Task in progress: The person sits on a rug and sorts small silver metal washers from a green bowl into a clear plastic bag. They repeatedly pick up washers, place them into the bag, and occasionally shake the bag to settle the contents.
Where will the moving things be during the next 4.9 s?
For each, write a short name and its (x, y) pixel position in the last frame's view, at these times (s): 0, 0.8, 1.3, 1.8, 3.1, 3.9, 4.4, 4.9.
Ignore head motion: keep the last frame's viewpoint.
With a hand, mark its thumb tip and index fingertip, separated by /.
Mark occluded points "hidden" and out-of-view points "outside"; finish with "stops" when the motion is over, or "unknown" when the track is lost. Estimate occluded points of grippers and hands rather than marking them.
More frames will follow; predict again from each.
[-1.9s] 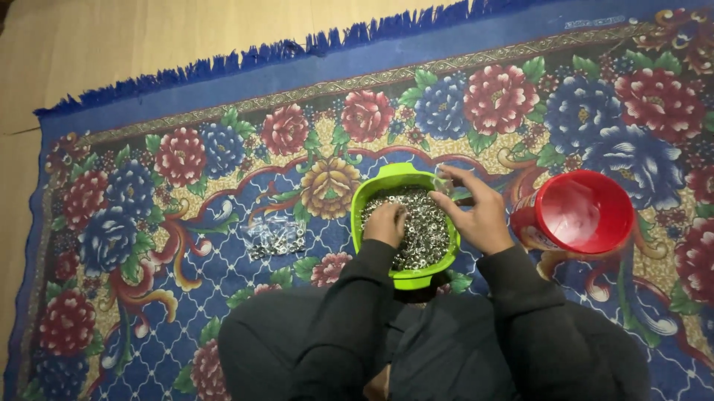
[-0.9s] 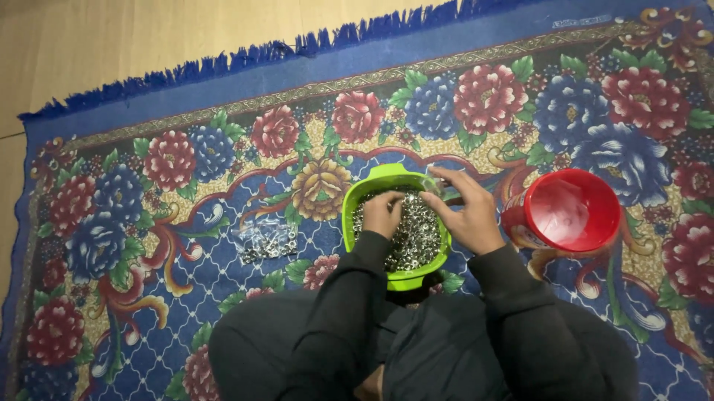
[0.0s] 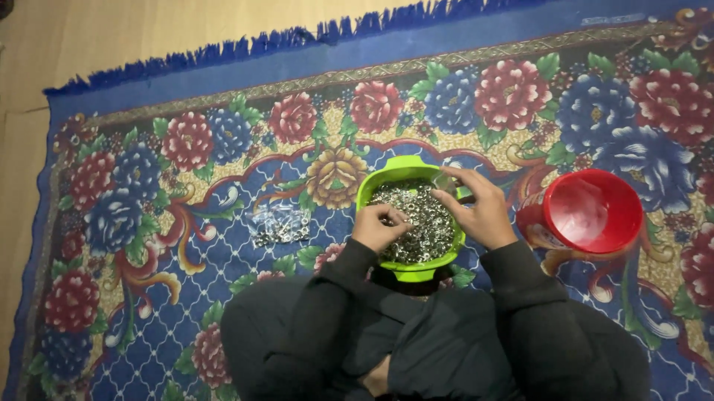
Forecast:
small clear plastic bag: (444, 183) (429, 198) (415, 206) (423, 201) (454, 189) stops
left hand: (407, 226)/(400, 227) (405, 196)/(403, 190) (405, 198)/(408, 197) (380, 187)/(384, 188) (405, 205)/(411, 199) (421, 213)/(419, 211) (425, 225)/(421, 223) (415, 196)/(419, 195)
right hand: (434, 194)/(439, 171) (422, 207)/(424, 182) (408, 219)/(406, 195) (414, 211)/(414, 188) (470, 172)/(462, 161) (459, 174)/(454, 162) (453, 175)/(451, 163) (450, 179)/(449, 167)

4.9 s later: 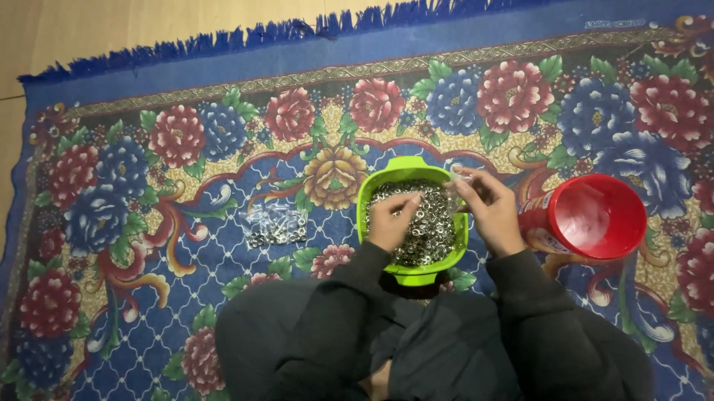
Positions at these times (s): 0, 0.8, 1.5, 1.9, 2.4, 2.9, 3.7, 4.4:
small clear plastic bag: (456, 189) (429, 206) (425, 206) (430, 203) (432, 202) (435, 200) (433, 201) (431, 204)
left hand: (417, 197)/(421, 195) (418, 197)/(417, 192) (420, 197)/(418, 196) (408, 236)/(403, 216) (408, 209)/(410, 211) (404, 201)/(409, 194) (410, 196)/(411, 191) (427, 204)/(422, 202)
right hand: (457, 181)/(455, 167) (423, 217)/(423, 193) (422, 217)/(422, 193) (424, 215)/(425, 191) (426, 213)/(427, 191) (431, 210)/(433, 190) (430, 210)/(431, 190) (427, 215)/(425, 193)

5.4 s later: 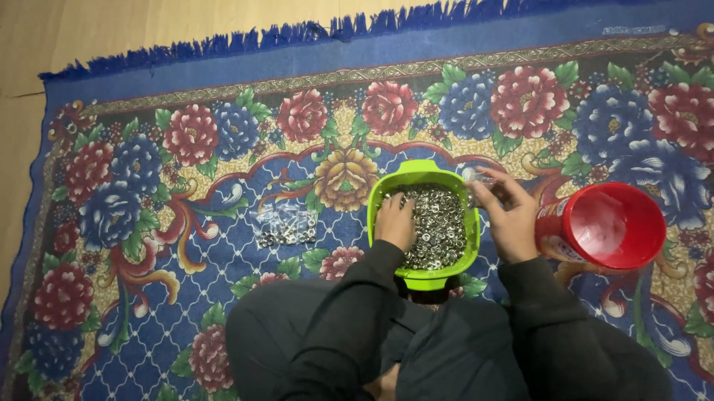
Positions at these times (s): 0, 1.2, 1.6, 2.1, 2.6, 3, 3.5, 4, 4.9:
left hand: (411, 222)/(412, 203) (441, 253)/(444, 223) (418, 227)/(424, 219) (440, 254)/(454, 231) (427, 228)/(421, 212) (422, 260)/(414, 217) (421, 221)/(422, 208) (404, 252)/(405, 220) (421, 236)/(434, 220)
right hand: (474, 183)/(478, 166) (477, 184)/(486, 169) (473, 195)/(479, 182) (467, 193)/(474, 180) stops

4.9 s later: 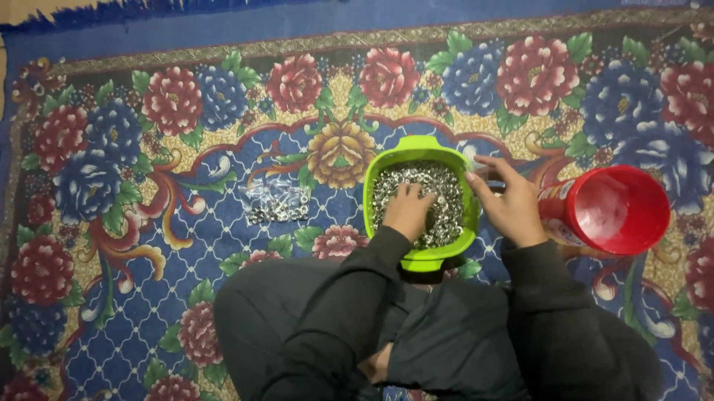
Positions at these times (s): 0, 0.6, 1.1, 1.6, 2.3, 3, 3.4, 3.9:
small clear plastic bag: (473, 166) (471, 169) (452, 181) (444, 188) (363, 207) (380, 207) stops
left hand: (417, 215)/(431, 199) (432, 226)/(436, 216) (434, 179)/(430, 170) (439, 185)/(446, 171) (376, 210)/(376, 211) (389, 206)/(386, 204) stops
right hand: (468, 176)/(476, 158) (467, 176)/(474, 159) (446, 191)/(450, 171) (442, 201)/(444, 176) (429, 237)/(433, 207) (426, 201)/(420, 192) (439, 189)/(440, 182) (429, 224)/(426, 196)

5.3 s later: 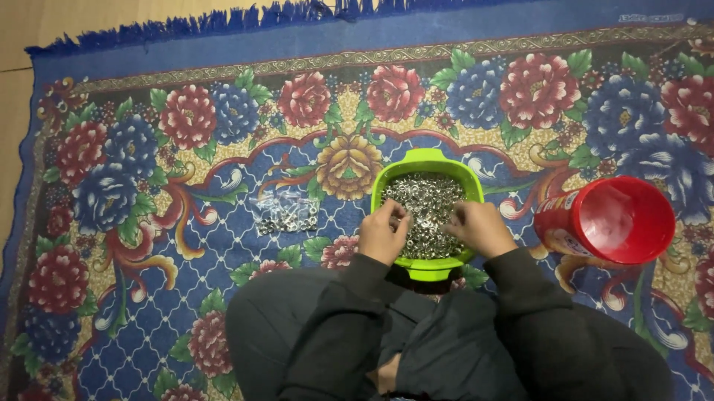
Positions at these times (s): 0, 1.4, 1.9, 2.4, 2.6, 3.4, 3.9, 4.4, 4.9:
small clear plastic bag: (396, 221) (408, 217) (422, 212) (433, 210) (433, 210) (419, 222) (424, 224) (416, 217) (407, 210)
left hand: (406, 220)/(402, 218) (409, 222)/(405, 210) (414, 214)/(416, 211) (412, 215)/(413, 209) (414, 217)/(415, 211) (426, 226)/(419, 220) (430, 236)/(426, 207) (424, 225)/(413, 204) (423, 219)/(405, 198)
right hand: (447, 231)/(456, 227) (423, 227)/(417, 219) (430, 217)/(420, 204) (449, 207)/(442, 194) (449, 206)/(442, 194) (424, 227)/(422, 213) (431, 217)/(428, 214) (436, 207)/(430, 208) (440, 238)/(437, 234)

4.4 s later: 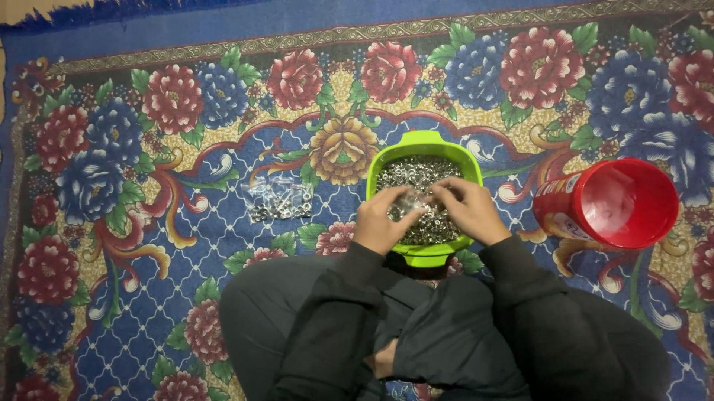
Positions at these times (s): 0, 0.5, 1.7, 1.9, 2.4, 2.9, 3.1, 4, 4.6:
small clear plastic bag: (414, 203) (404, 196) (414, 201) (413, 204) (401, 193) stops
left hand: (422, 211)/(410, 190) (421, 205)/(403, 184) (422, 210)/(411, 191) (421, 214)/(413, 191) (416, 201)/(399, 180) stops
right hand: (434, 192)/(428, 194) (438, 223)/(434, 219) (429, 195)/(433, 186) (423, 196)/(421, 191) (421, 237)/(417, 225) (425, 223)/(412, 206) (421, 244)/(417, 236) (417, 244)/(411, 236) (414, 245)/(410, 239)

